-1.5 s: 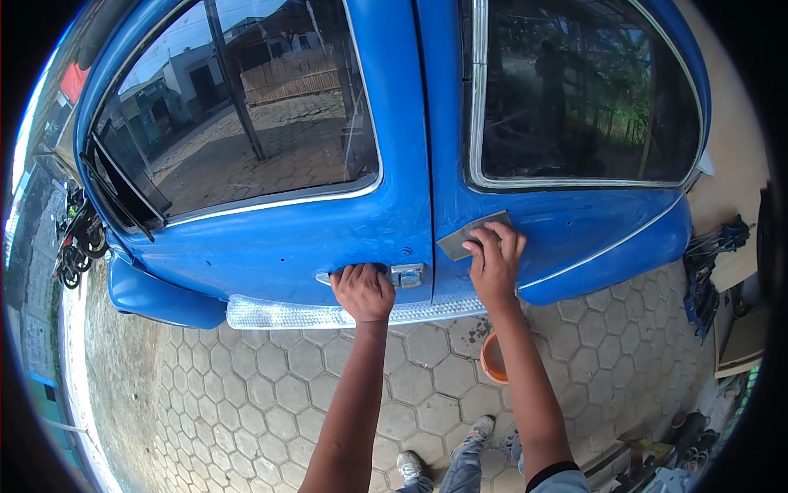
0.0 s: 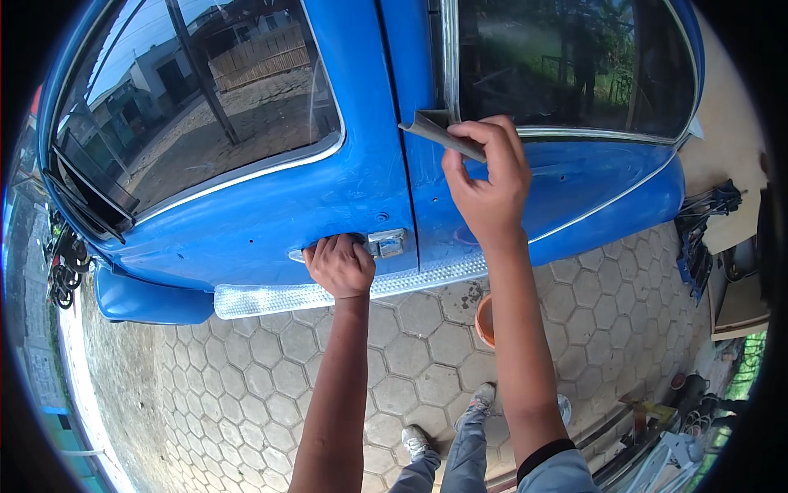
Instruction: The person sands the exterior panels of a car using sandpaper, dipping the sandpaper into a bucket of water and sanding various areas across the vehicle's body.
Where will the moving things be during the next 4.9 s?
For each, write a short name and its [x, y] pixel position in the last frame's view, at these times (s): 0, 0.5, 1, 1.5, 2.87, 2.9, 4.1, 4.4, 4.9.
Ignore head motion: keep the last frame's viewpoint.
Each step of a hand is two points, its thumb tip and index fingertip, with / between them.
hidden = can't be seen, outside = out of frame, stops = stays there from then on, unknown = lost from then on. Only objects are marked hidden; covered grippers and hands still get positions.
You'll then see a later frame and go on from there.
gray sandpaper sheet: [443, 133] [416, 110] [420, 145] [558, 171] [440, 182] [444, 182] [551, 163] [566, 222] [570, 260]
right hand: [451, 144]/[456, 127] [428, 124]/[428, 107] [428, 158]/[425, 136] [553, 175]/[559, 170] [478, 181]/[482, 168] [462, 189]/[464, 174] [566, 154]/[582, 161] [581, 219]/[592, 223] [581, 268]/[601, 280]

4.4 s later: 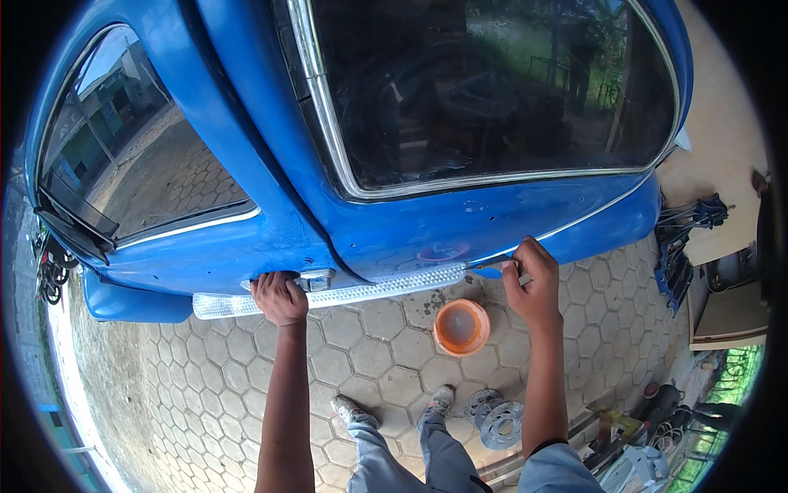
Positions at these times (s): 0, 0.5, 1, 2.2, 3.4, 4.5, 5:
gray sandpaper sheet: [492, 261] [497, 297] [553, 291] [578, 195] [589, 202] [472, 233] [441, 257]
left hand: [286, 277]/[290, 279] [283, 270]/[288, 273] [374, 254]/[346, 225] [408, 208]/[354, 188] [414, 207]/[361, 186] [404, 211]/[352, 189] [409, 283]/[397, 257]
right hand: [510, 259]/[521, 265] [510, 304]/[529, 318] [566, 289]/[576, 297] [570, 185]/[576, 183] [575, 210]/[579, 202] [467, 252]/[460, 242] [434, 274]/[428, 260]

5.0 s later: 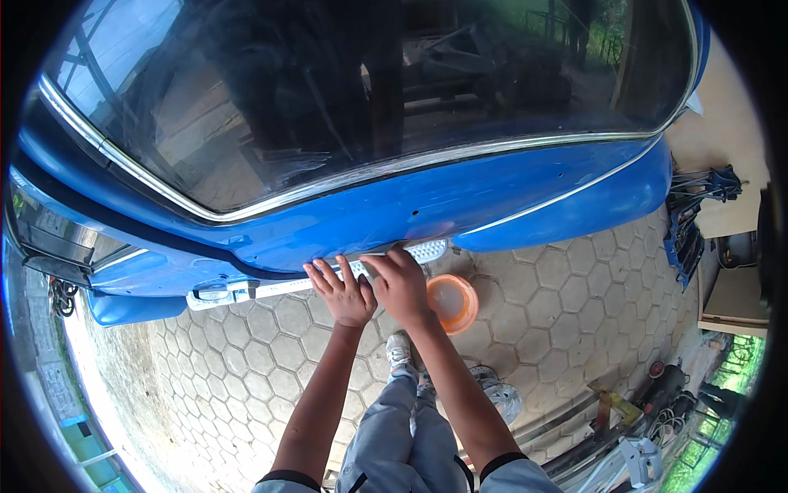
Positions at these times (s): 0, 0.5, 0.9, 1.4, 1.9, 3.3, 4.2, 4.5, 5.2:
gray sandpaper sheet: [384, 251] [418, 228] [429, 235] [394, 252] [348, 260] [356, 242] [444, 265] [451, 228] [387, 222]
left hand: [360, 277]/[337, 253] [370, 298]/[346, 263] [252, 332]/[248, 311] [239, 295]/[241, 294] [238, 297]/[236, 293] [256, 279]/[249, 276] [265, 265]/[253, 264] [286, 270]/[262, 260] [286, 285]/[260, 277]
right hand: [379, 271]/[368, 257] [404, 238]/[398, 228] [418, 249]/[413, 239] [392, 266]/[379, 256] [342, 269]/[334, 262] [377, 230]/[376, 220] [441, 261]/[449, 245] [443, 221]/[456, 208] [411, 210]/[412, 202]

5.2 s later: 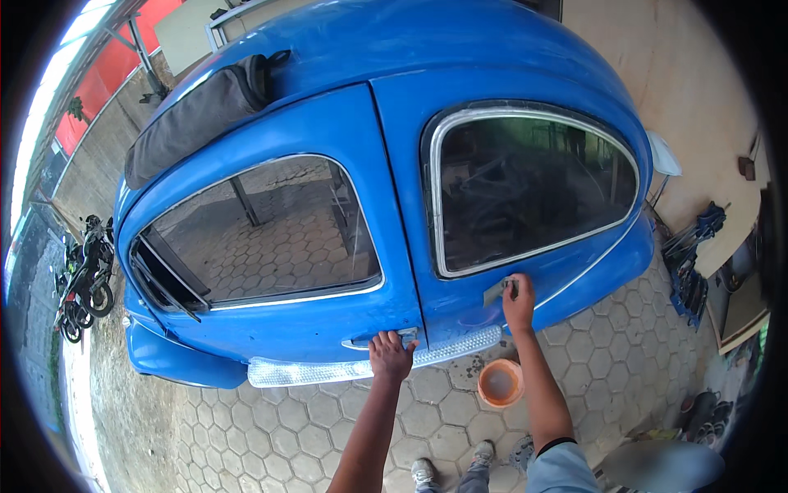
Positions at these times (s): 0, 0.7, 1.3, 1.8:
gray sandpaper sheet: [497, 291] [467, 294] [477, 300] [508, 294]
left hand: [418, 342]/[392, 338] [407, 345]/[387, 337] [402, 345]/[383, 335] [385, 358]/[377, 338]
right hand: [510, 283]/[512, 278] [460, 309]/[459, 298] [474, 311]/[471, 305] [507, 296]/[514, 286]

